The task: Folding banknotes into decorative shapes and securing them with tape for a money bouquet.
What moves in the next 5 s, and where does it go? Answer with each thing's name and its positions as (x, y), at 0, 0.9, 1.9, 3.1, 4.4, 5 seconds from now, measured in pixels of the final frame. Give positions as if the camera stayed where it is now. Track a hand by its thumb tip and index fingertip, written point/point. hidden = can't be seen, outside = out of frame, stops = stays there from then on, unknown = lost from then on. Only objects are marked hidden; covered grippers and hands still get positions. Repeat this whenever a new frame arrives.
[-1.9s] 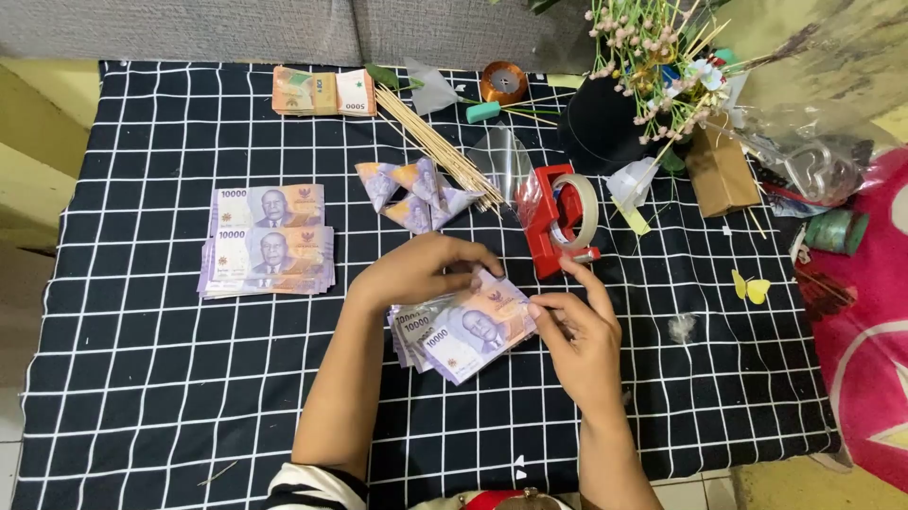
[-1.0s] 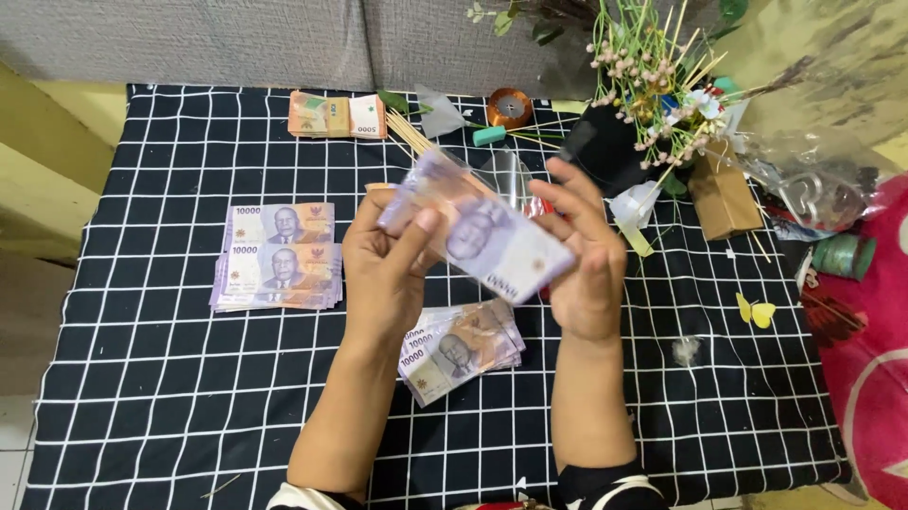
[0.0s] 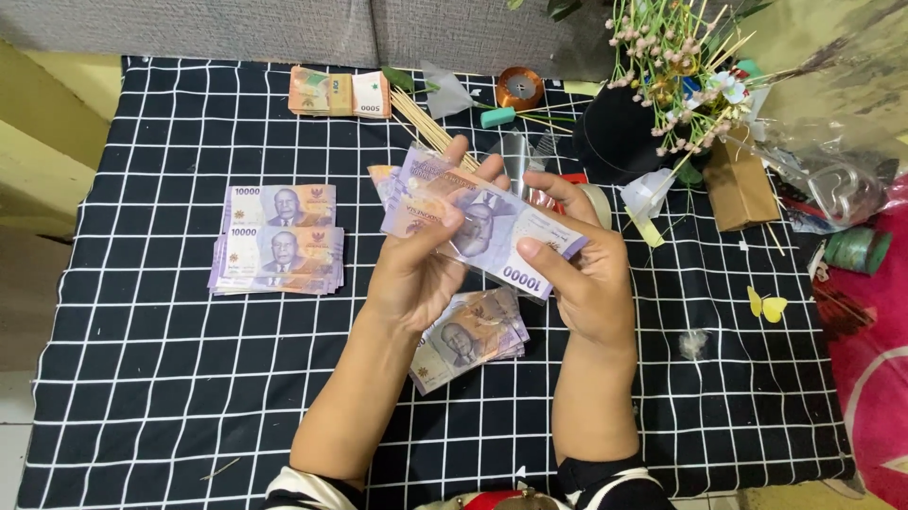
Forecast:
purple 10000 rupiah banknote: (482, 222) (492, 230) (494, 213) (506, 242) (516, 250) (517, 251)
left hand: (464, 216)/(462, 145) (479, 220)/(501, 205) (448, 223)/(446, 187) (506, 249)/(517, 246) (510, 253)/(534, 249) (479, 259)/(522, 236)
right hand: (514, 243)/(512, 210) (529, 222)/(517, 206) (538, 214)/(541, 197) (528, 268)/(522, 274) (526, 265)/(544, 252) (517, 275)/(546, 251)

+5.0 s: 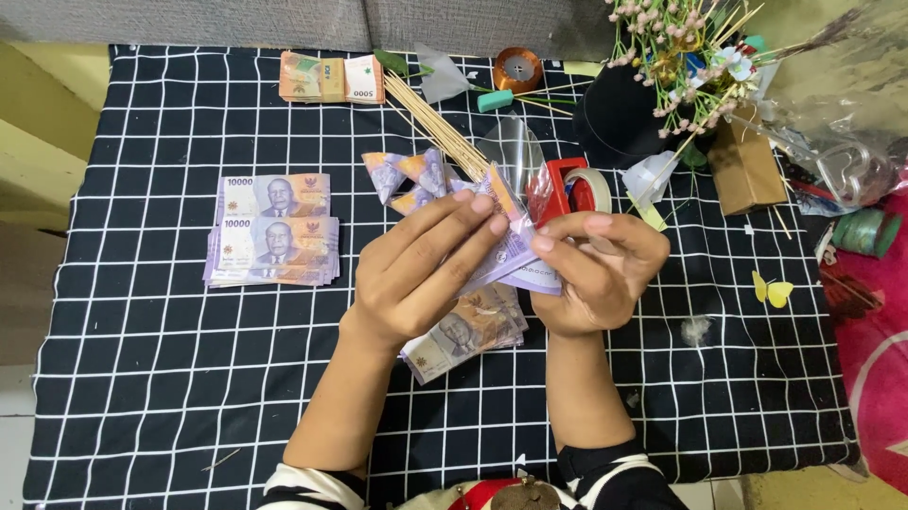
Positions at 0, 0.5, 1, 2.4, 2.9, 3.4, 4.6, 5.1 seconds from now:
purple 10000 rupiah banknote: (511, 241) (502, 249) (478, 260) (503, 244) (520, 242) (514, 244) (460, 272) (467, 265)
left hand: (469, 251)/(514, 225) (493, 255)/(502, 209) (449, 229)/(453, 187) (503, 280)/(509, 229) (486, 265)/(515, 269) (493, 260)/(506, 265) (447, 197)/(457, 199) (457, 195)/(466, 195)
right hand: (512, 265)/(542, 239) (535, 280)/(537, 249) (514, 270)/(511, 259) (537, 259)/(541, 243) (534, 245)/(547, 246) (528, 249)/(543, 248) (492, 280)/(489, 276) (492, 260)/(496, 266)

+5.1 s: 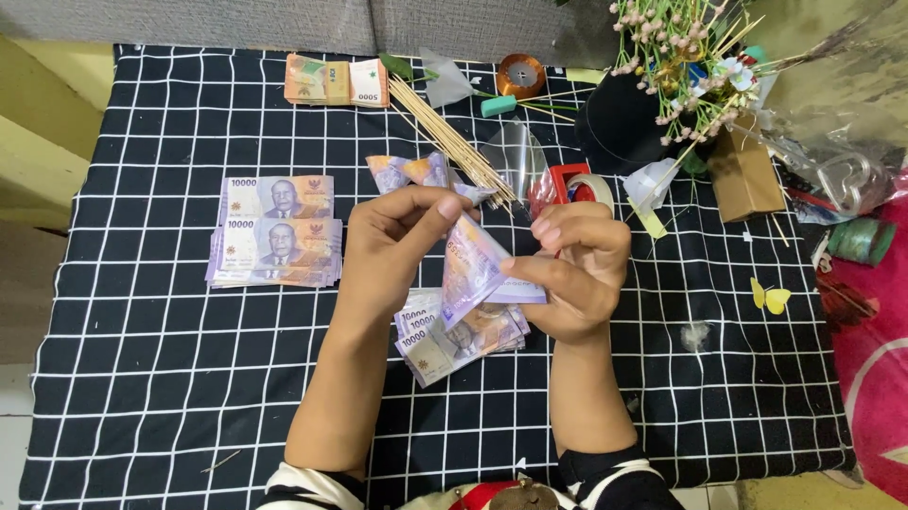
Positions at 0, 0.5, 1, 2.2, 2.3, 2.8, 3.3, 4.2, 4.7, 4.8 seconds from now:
purple 10000 rupiah banknote: (474, 266) (493, 239) (542, 217) (479, 209) (487, 213) (495, 218) (493, 218) (455, 199) (464, 197) (469, 192)
left hand: (465, 198)/(473, 198) (407, 174)/(431, 182) (558, 269)/(554, 257) (484, 232)/(488, 203) (490, 237)/(494, 213) (497, 247)/(503, 223) (492, 245)/(500, 222) (440, 217)/(459, 193) (462, 222)/(480, 207) (453, 233)/(473, 224)
right hand: (499, 262)/(502, 268) (516, 245)/(527, 249) (546, 242)/(575, 239) (545, 256)/(588, 198) (541, 253)/(585, 196) (532, 241)/(581, 189) (523, 239)/(571, 215) (536, 267)/(530, 246) (493, 276)/(484, 221) (479, 272)/(476, 212)

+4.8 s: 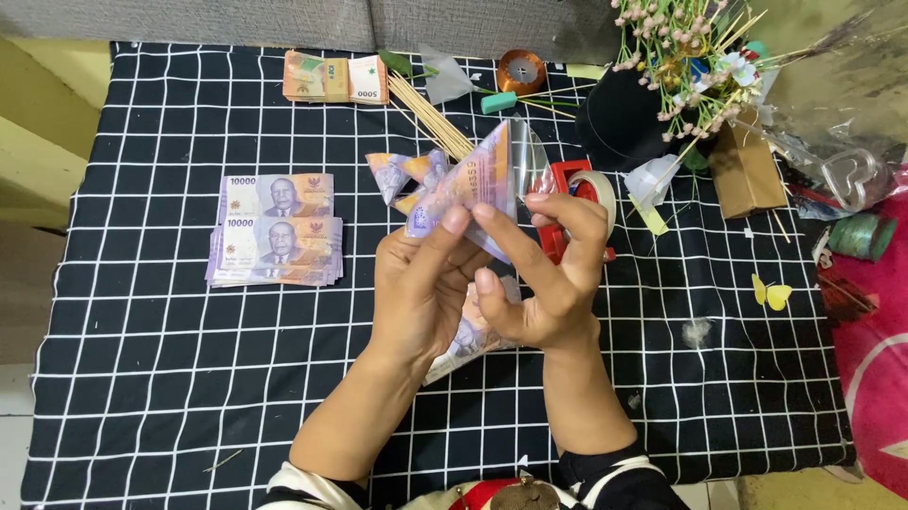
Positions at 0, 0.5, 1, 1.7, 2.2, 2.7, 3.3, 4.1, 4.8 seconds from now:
purple 10000 rupiah banknote: (471, 190) (522, 195) (524, 201) (507, 177) (461, 201) (373, 184) (428, 153) (438, 155) (438, 155)
left hand: (455, 231)/(474, 222) (499, 261)/(512, 263) (479, 240)/(490, 212) (463, 214)/(472, 185) (443, 224)/(446, 224) (363, 200)/(363, 198) (404, 179)/(413, 167) (328, 143)/(337, 124) (320, 145)/(321, 125)
right hand: (482, 270)/(479, 210) (560, 194)/(553, 182) (560, 212)/(557, 191) (533, 212)/(536, 206) (491, 228)/(488, 215) (587, 190)/(599, 170) (596, 187)/(604, 173) (732, 210)/(736, 200) (585, 252)/(607, 248)

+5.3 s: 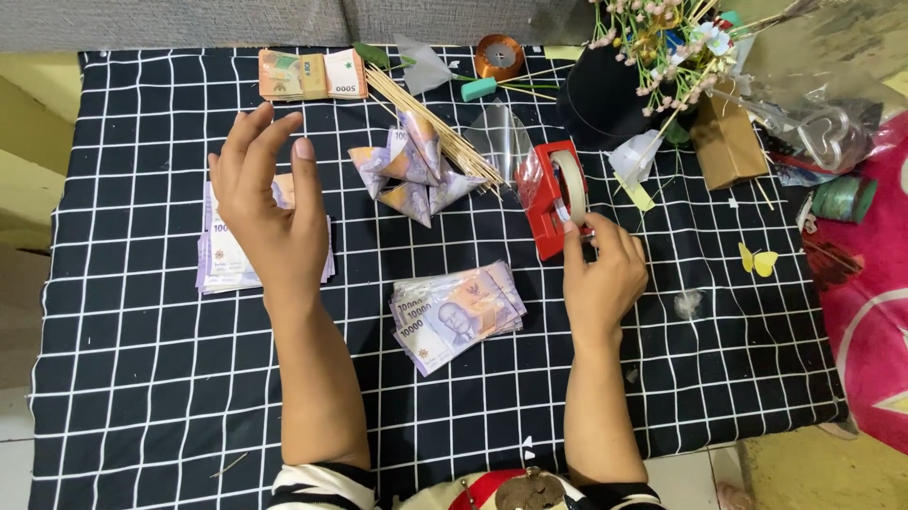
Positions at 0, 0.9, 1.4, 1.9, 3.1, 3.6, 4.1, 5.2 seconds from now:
purple 10000 rupiah banknote: (454, 320) (454, 320) (454, 320) (454, 320) (454, 320) (454, 320) (454, 320) (475, 312)
strip of clear tape: (563, 214) (564, 217) (569, 219) (581, 224) hidden hidden hidden hidden
right hand: (571, 223)/(583, 219) (575, 231)/(586, 220) (588, 226)/(581, 218) (595, 235)/(591, 206) (586, 266)/(581, 236) (582, 254)/(604, 236) (596, 252)/(602, 237) (510, 300)/(522, 289)

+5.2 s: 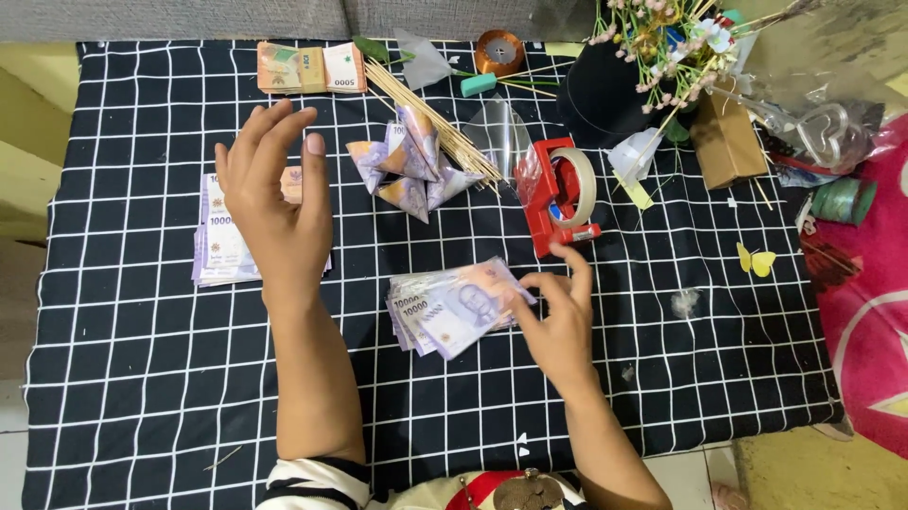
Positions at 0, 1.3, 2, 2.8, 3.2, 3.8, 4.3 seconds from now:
purple 10000 rupiah banknote: (474, 306) (462, 177) (477, 179) (488, 192) (490, 204) (499, 215) (510, 224)
strip of clear tape: hidden (571, 99) (603, 115) hidden hidden hidden hidden
left hand: (313, 136)/(316, 116) (423, 195)/(403, 165) (449, 202)/(443, 163) (459, 210)/(467, 173) (470, 210)/(487, 179) (484, 235)/(505, 194) (489, 236)/(508, 204)
right hand: (509, 295)/(521, 285) (521, 201)/(531, 164) (525, 195)/(543, 166) (525, 199)/(534, 182) (518, 195)/(500, 187) (526, 208)/(526, 181) (519, 206)/(531, 191)

